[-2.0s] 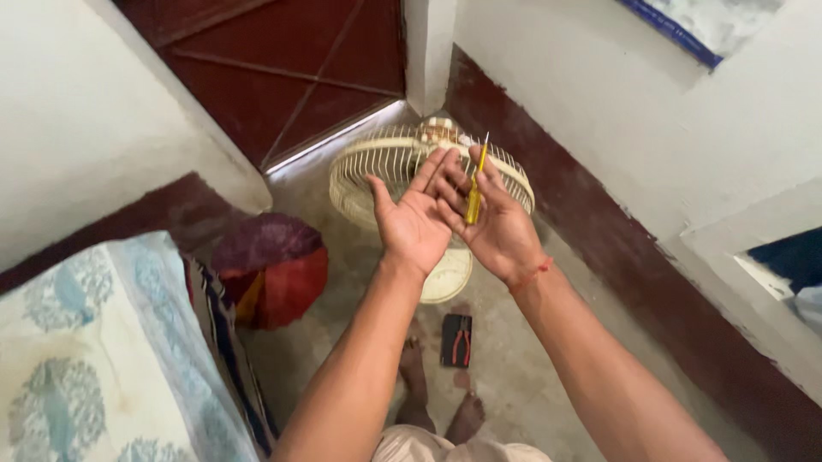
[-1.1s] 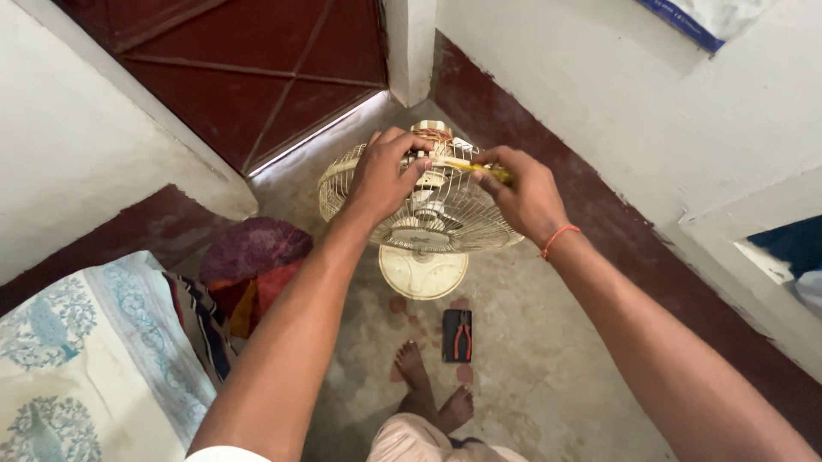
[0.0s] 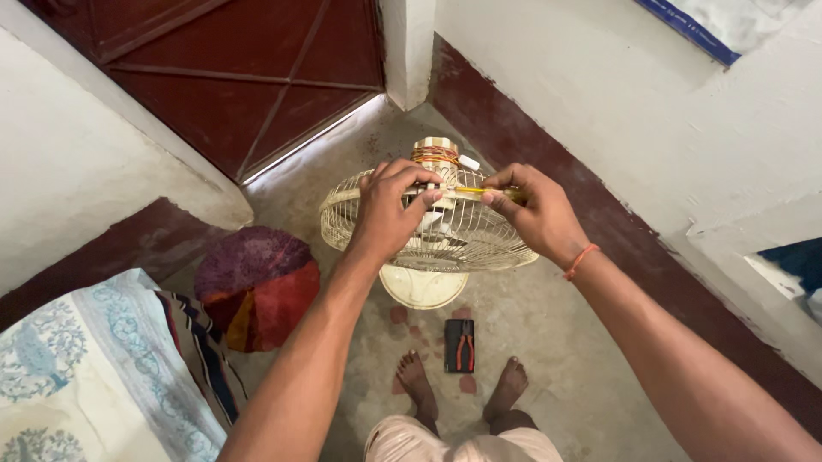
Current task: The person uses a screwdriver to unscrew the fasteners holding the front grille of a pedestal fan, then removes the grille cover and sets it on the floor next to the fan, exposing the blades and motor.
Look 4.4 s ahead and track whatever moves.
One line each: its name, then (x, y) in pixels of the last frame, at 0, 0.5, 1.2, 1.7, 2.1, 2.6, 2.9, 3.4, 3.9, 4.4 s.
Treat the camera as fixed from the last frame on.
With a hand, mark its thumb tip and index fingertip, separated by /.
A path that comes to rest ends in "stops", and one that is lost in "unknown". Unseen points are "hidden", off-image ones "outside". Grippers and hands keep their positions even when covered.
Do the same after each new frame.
right hand: (485, 198)/(490, 189) (484, 191)/(493, 214) (490, 191)/(507, 181) (498, 181)/(505, 179) (526, 161)/(517, 162) (514, 174)/(513, 189) (534, 163)/(519, 176) (527, 173)/(517, 181) stops

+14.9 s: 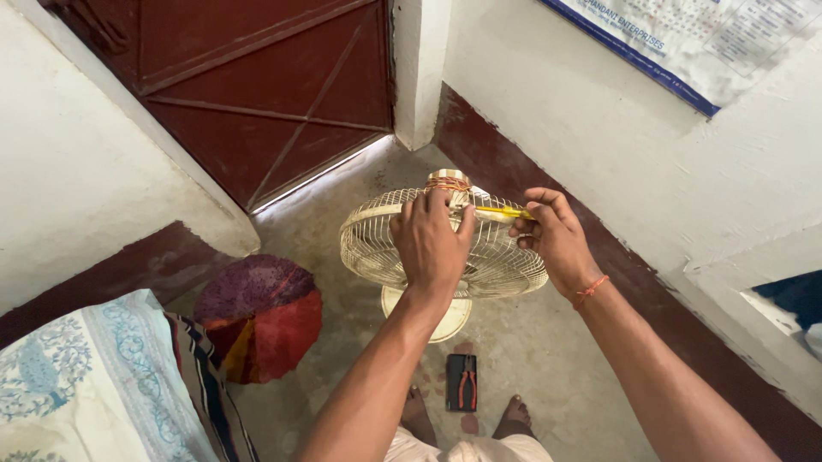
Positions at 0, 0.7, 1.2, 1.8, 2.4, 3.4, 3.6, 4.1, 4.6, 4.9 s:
left hand: (471, 208)/(448, 203) (453, 212)/(435, 198) (485, 218)/(415, 184) (480, 216)/(418, 185) (461, 220)/(435, 214) (454, 216)/(447, 203) stops

